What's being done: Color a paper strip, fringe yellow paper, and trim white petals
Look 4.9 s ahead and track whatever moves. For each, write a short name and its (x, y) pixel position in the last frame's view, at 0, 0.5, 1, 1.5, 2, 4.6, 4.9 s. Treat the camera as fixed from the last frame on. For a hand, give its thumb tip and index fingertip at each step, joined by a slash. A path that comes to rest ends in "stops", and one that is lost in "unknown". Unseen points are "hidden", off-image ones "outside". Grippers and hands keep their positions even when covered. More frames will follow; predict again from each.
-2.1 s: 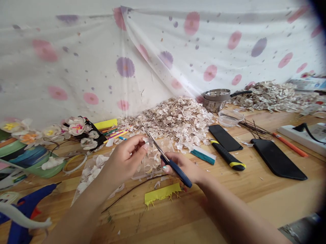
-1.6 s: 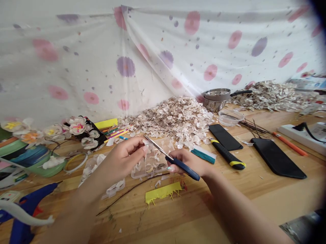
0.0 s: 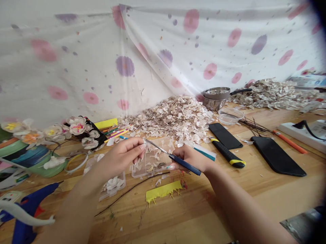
blue-handled scissors: (172, 157) (171, 155) (171, 154) (175, 144) (173, 147) (178, 141) (179, 141)
white petal: (144, 143) (145, 141) (148, 142) (161, 155) hidden hidden hidden
left hand: (148, 145)/(144, 154) (149, 142)/(144, 152) (150, 143)/(145, 152) (161, 155)/(157, 164) (163, 160)/(161, 168) (95, 166)/(96, 168) (114, 158)/(113, 161)
right hand: (168, 168)/(179, 168) (166, 166)/(177, 166) (166, 165)/(177, 165) (167, 152)/(172, 157) (166, 158)/(165, 158) (168, 146)/(173, 150) (170, 145)/(173, 148)

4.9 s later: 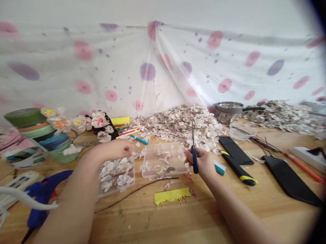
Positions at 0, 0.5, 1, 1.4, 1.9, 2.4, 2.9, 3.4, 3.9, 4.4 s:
blue-handled scissors: (194, 148) (194, 148) (193, 149) (193, 149) (190, 150) (188, 151) (190, 150) (181, 158) (180, 159) (189, 153)
white petal: hidden hidden hidden hidden hidden hidden (166, 145) (174, 156) (175, 159) (180, 156)
clear plastic compartment box: (164, 160) (166, 160) (168, 160) (171, 162) stops
right hand: (185, 151)/(187, 154) (186, 151)/(187, 154) (185, 150)/(187, 153) (186, 151)/(186, 154) (185, 153)/(185, 157) (185, 155)/(184, 157) (182, 153)/(182, 156) (184, 161)/(187, 166) (184, 164)/(186, 167) (182, 157)/(182, 160)

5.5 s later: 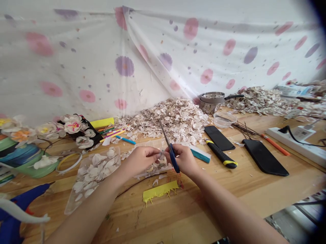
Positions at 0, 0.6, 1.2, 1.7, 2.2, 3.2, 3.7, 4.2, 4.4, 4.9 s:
blue-handled scissors: (170, 148) (173, 145) (161, 159) (161, 158) (161, 157) hidden (161, 158) stops
white petal: (162, 155) (148, 139) (148, 134) (149, 136) (151, 138) (148, 137) (146, 137) (143, 138) (143, 138) (142, 140)
left hand: (161, 155)/(163, 157) (150, 138)/(148, 139) (147, 136)/(147, 138) (149, 137)/(149, 140) (153, 140)/(151, 141) (149, 139)/(150, 146) (147, 139)/(146, 148) (144, 140)/(141, 148) stops
right hand: (164, 153)/(165, 156) (167, 149)/(171, 154) (161, 169)/(156, 170) stops

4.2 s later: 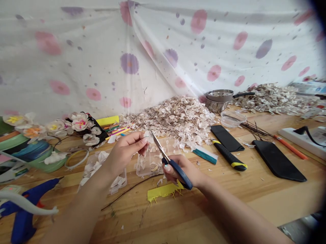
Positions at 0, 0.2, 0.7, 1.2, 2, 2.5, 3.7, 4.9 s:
blue-handled scissors: (167, 158) (167, 158) (168, 158) (168, 158) (168, 159) (173, 149) (182, 144) (167, 157)
white petal: (148, 137) (148, 137) (147, 139) (145, 138) (143, 139) (155, 152) (168, 156) (155, 140)
left hand: (149, 139)/(146, 147) (148, 139)/(146, 147) (148, 140)/(145, 147) (144, 141)/(140, 147) (143, 139)/(136, 147) (153, 153)/(146, 158) (168, 155)/(169, 156) (155, 140)/(154, 138)
right hand: (163, 168)/(170, 177) (163, 169)/(172, 176) (165, 168)/(175, 175) (163, 170)/(177, 176) (163, 172)/(177, 175) (165, 157)/(176, 165) (171, 152)/(175, 155) (166, 167)/(164, 168)

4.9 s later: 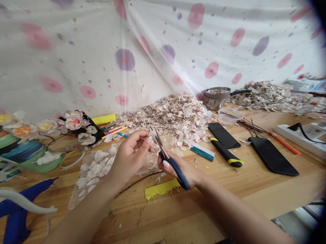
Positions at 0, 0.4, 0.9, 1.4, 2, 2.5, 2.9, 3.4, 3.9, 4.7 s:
blue-handled scissors: (165, 155) (164, 155) (165, 155) (166, 156) (168, 153) (169, 151) (173, 148) (177, 145) (167, 154) (161, 157)
white petal: (151, 138) (153, 139) (152, 141) (150, 140) (150, 144) (163, 165) (162, 161) (163, 151) (144, 136) (149, 138)
left hand: (152, 138)/(151, 136) (154, 140)/(153, 139) (153, 140)/(153, 139) (150, 140)/(149, 141) (151, 143)/(150, 147) (164, 164)/(163, 167) (164, 163)/(165, 162) (161, 149)/(161, 148) (145, 137)/(144, 134) (147, 139)/(148, 136)
right hand: (163, 165)/(161, 166) (162, 165)/(161, 166) (162, 163)/(163, 167) (161, 166)/(169, 169) (160, 164)/(174, 166) (159, 164)/(169, 164) (161, 158)/(170, 161) (165, 152)/(171, 158) (159, 165)/(163, 165) (153, 173)/(156, 167)

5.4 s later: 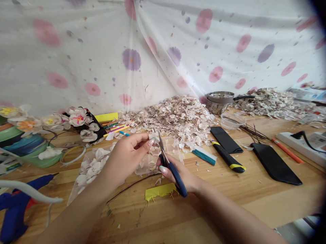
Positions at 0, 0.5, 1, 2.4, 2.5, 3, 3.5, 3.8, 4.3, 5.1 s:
blue-handled scissors: (165, 158) (165, 158) (168, 159) (175, 161) (175, 161) (176, 161) (179, 149) (174, 149) (170, 153) (171, 153)
white petal: (154, 138) (151, 138) (149, 140) (149, 147) (149, 147) (150, 150) (150, 146) (155, 152) (163, 167) (161, 166)
left hand: (154, 142)/(154, 143) (153, 141)/(153, 143) (148, 141)/(148, 147) (150, 152)/(148, 158) (151, 153)/(149, 160) (152, 154)/(149, 165) (152, 148)/(151, 150) (156, 155)/(155, 157) (165, 172)/(158, 176) (163, 171)/(161, 170)
right hand: (160, 171)/(159, 168) (161, 169)/(162, 169) (162, 171)/(171, 170) (173, 173)/(185, 172) (173, 173)/(186, 172) (175, 173)/(185, 172) (172, 157)/(183, 161) (164, 156)/(171, 160) (160, 167)/(167, 166) (162, 166)/(165, 163)

